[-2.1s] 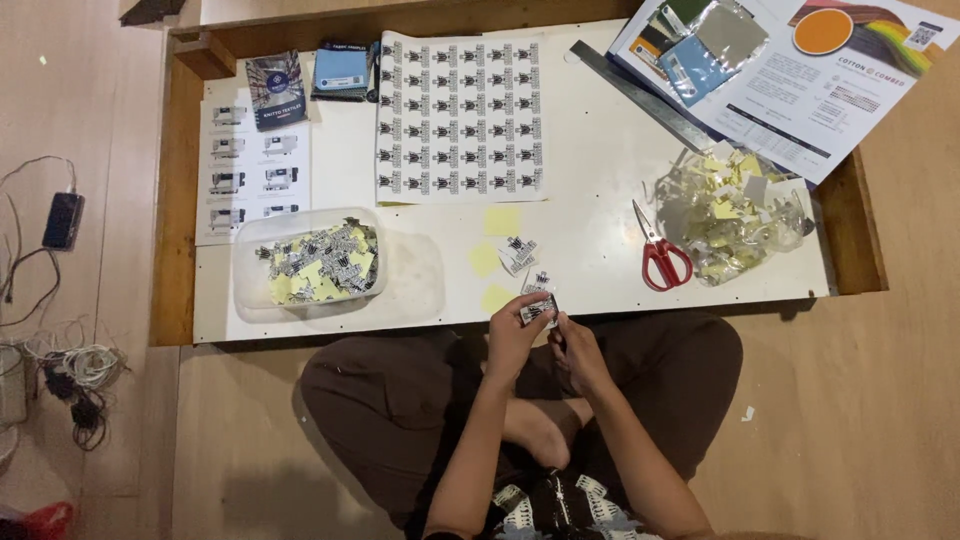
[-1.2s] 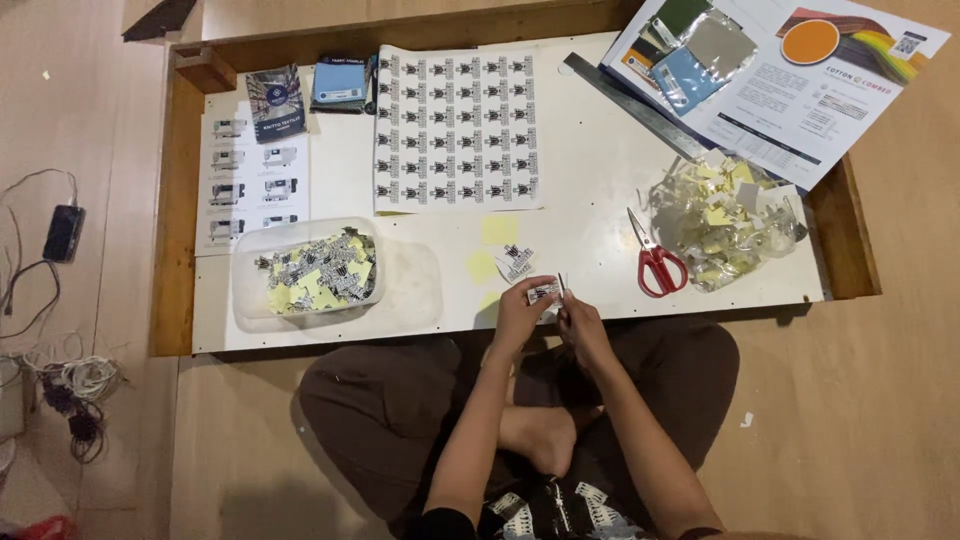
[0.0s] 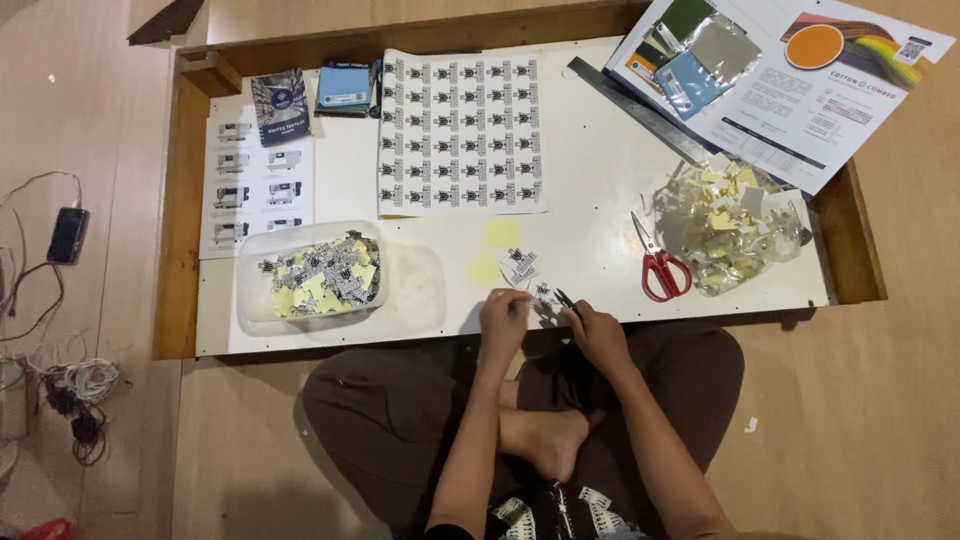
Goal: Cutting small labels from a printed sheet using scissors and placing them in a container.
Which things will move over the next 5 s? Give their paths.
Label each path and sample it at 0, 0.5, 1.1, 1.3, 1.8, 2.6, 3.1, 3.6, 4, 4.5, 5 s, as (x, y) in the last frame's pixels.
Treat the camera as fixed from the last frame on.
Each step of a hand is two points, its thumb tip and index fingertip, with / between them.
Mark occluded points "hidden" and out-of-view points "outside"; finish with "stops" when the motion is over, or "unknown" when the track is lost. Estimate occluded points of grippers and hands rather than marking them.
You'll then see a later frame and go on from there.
small black thread snips: (567, 303) (570, 290) (716, 233) (766, 200) (554, 304) (556, 317) (543, 339) (546, 340) (564, 337) (576, 326) (571, 324)
small printed label: hidden (492, 286) (478, 298) (471, 296) (507, 311) (526, 315) (525, 321) (529, 322) (530, 323) (535, 348) (547, 352)
translucent label offcut: (549, 310) (561, 302) (712, 221) (757, 193) hidden hidden hidden hidden hidden hidden hidden
left hand: (524, 305)/(531, 301) (493, 288)/(496, 273) (476, 303)/(478, 289) (471, 299)/(464, 286) (498, 313)/(496, 310) (517, 323)/(521, 309) (521, 333)/(526, 310) (532, 333)/(523, 303) (526, 337)/(518, 312) (528, 342)/(524, 313) (549, 337)/(549, 319)
right hand: (566, 310)/(576, 322) (564, 303)/(574, 299) (706, 228)/(715, 237) (757, 210)/(769, 216) (524, 324)/(543, 323) (559, 315)/(554, 343) (548, 344)/(546, 370) (551, 342)/(549, 373) (570, 333)/(557, 360) (548, 349)/(560, 342) (554, 340)/(560, 325)

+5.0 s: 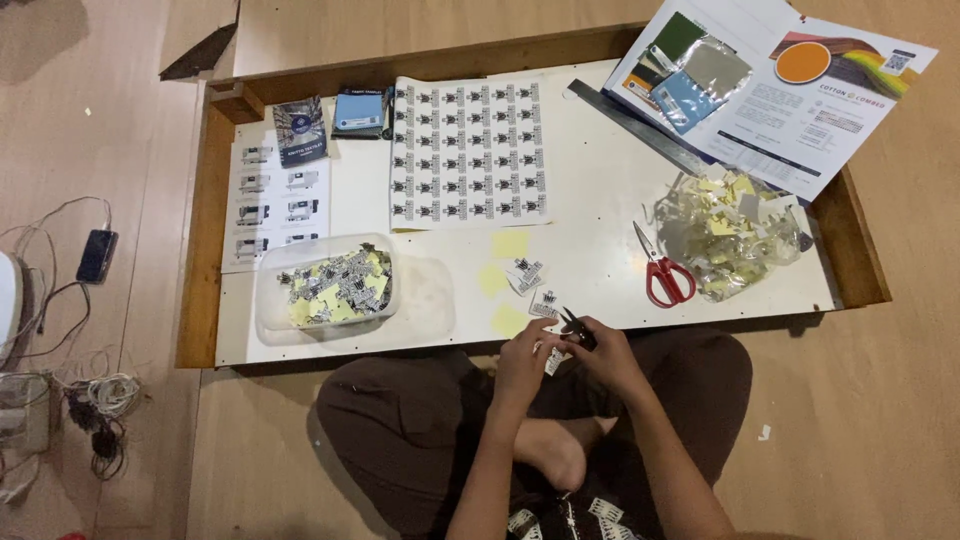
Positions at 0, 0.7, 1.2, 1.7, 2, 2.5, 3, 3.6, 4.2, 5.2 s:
small black thread snips: (578, 328) (597, 323) (563, 342) (561, 340) (564, 341) (565, 339) (567, 338) (567, 338) (568, 330) (567, 326)
small printed label: (555, 355) (558, 332) (541, 323) (539, 322) (542, 323) (544, 325) (546, 323) (544, 323) (538, 313) (539, 309)
left hand: (557, 340)/(556, 322) (560, 333)/(565, 323) (548, 328)/(540, 314) (550, 328)/(539, 322) (553, 327)/(543, 324) (554, 327)/(543, 325) (558, 326)/(546, 324) (554, 324)/(544, 321) (556, 325)/(547, 306) (554, 315)/(545, 301)
right hand: (561, 344)/(567, 330) (570, 324)/(578, 326) (572, 336)/(557, 360) (568, 336)/(556, 376) (571, 333)/(560, 369) (573, 327)/(560, 366) (576, 326)/(563, 365) (571, 330)/(564, 369) (572, 326)/(577, 361) (569, 322)/(567, 355)

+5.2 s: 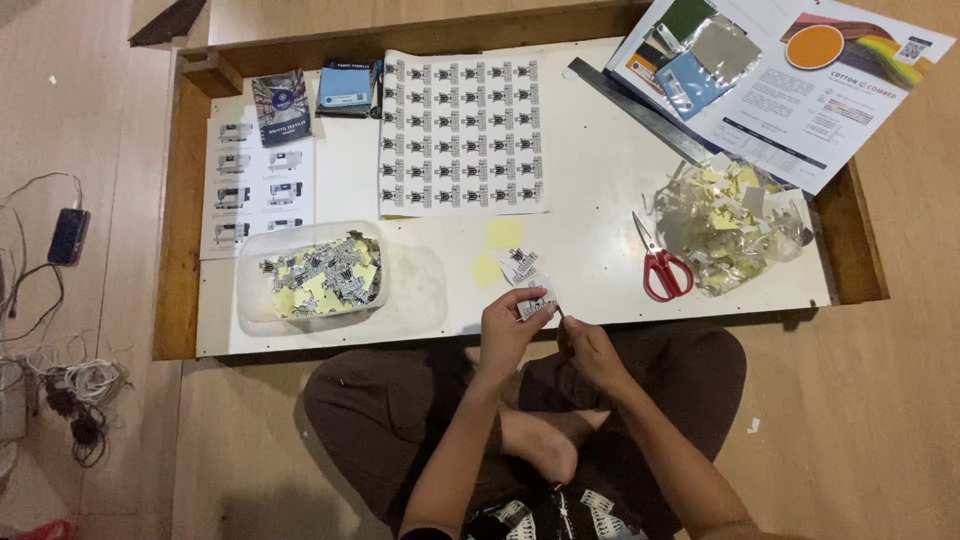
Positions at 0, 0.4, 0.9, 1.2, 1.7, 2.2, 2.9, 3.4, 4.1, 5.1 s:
right hand: (566, 316)/(563, 350) (567, 314)/(555, 351) (568, 316)/(563, 353) (569, 318)/(573, 353) (569, 321)/(582, 355) (569, 327)/(555, 348) (568, 319)/(571, 353) (571, 315)/(561, 355) (574, 313)/(559, 354) (572, 317)/(573, 351)

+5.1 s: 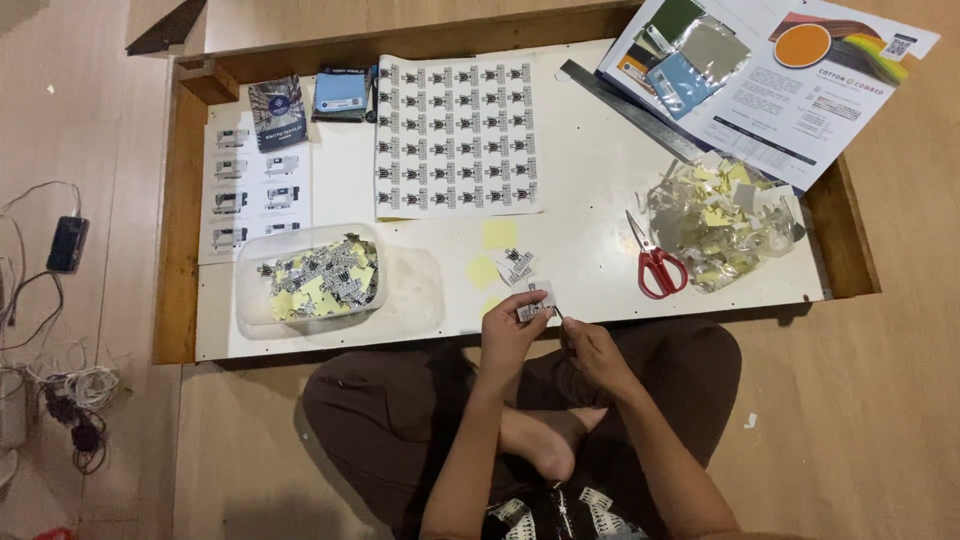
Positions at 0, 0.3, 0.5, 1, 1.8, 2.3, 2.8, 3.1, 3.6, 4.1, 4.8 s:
left hand: (551, 311)/(543, 290) (550, 314)/(545, 291) (552, 311)/(548, 291) (548, 318)/(551, 295) (548, 321)/(555, 296) (557, 310)/(557, 285) (557, 315)/(558, 291) (555, 320)/(562, 298) (551, 324)/(563, 301) stops

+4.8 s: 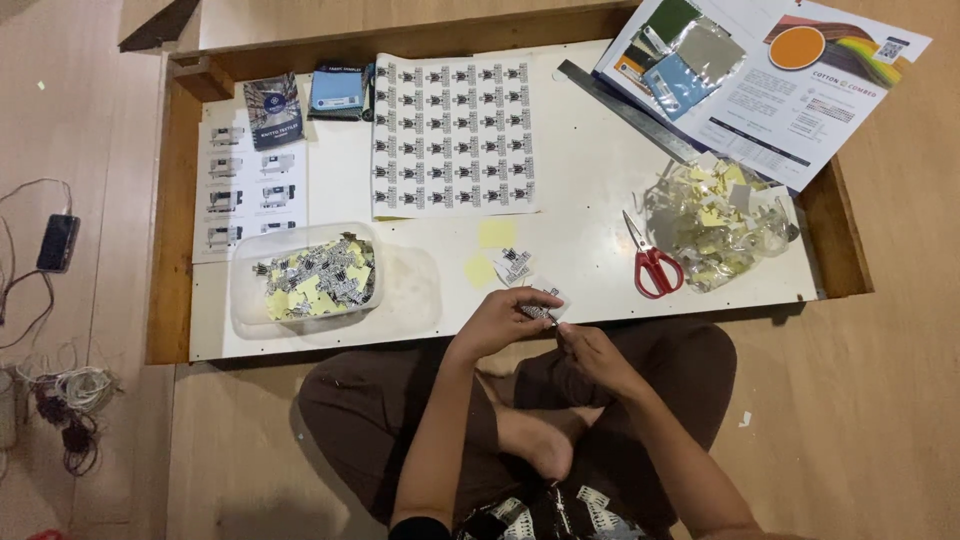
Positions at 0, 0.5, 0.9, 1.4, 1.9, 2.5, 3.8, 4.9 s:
left hand: (549, 327)/(559, 304) (552, 310)/(554, 295) (550, 314)/(547, 298) (549, 316)/(546, 294) (549, 318)/(553, 290) (560, 307)/(553, 284) (565, 304)/(556, 279) (556, 301)/(553, 282)

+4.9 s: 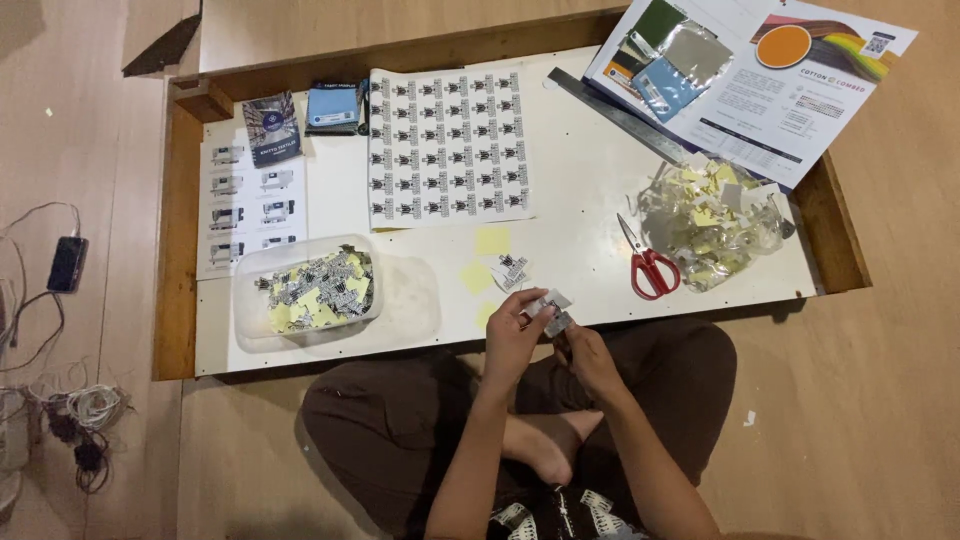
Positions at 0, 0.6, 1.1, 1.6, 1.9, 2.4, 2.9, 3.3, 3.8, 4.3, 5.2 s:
small printed label: (543, 307) (540, 312) (532, 307) (518, 306) (522, 301) (525, 315) (532, 321) (538, 322) stops
left hand: (551, 307)/(547, 289) (553, 309)/(542, 313) (537, 304)/(530, 304) (529, 310)/(517, 297) (509, 304)/(517, 302) (529, 316)/(531, 310) (540, 321)/(540, 315) stops

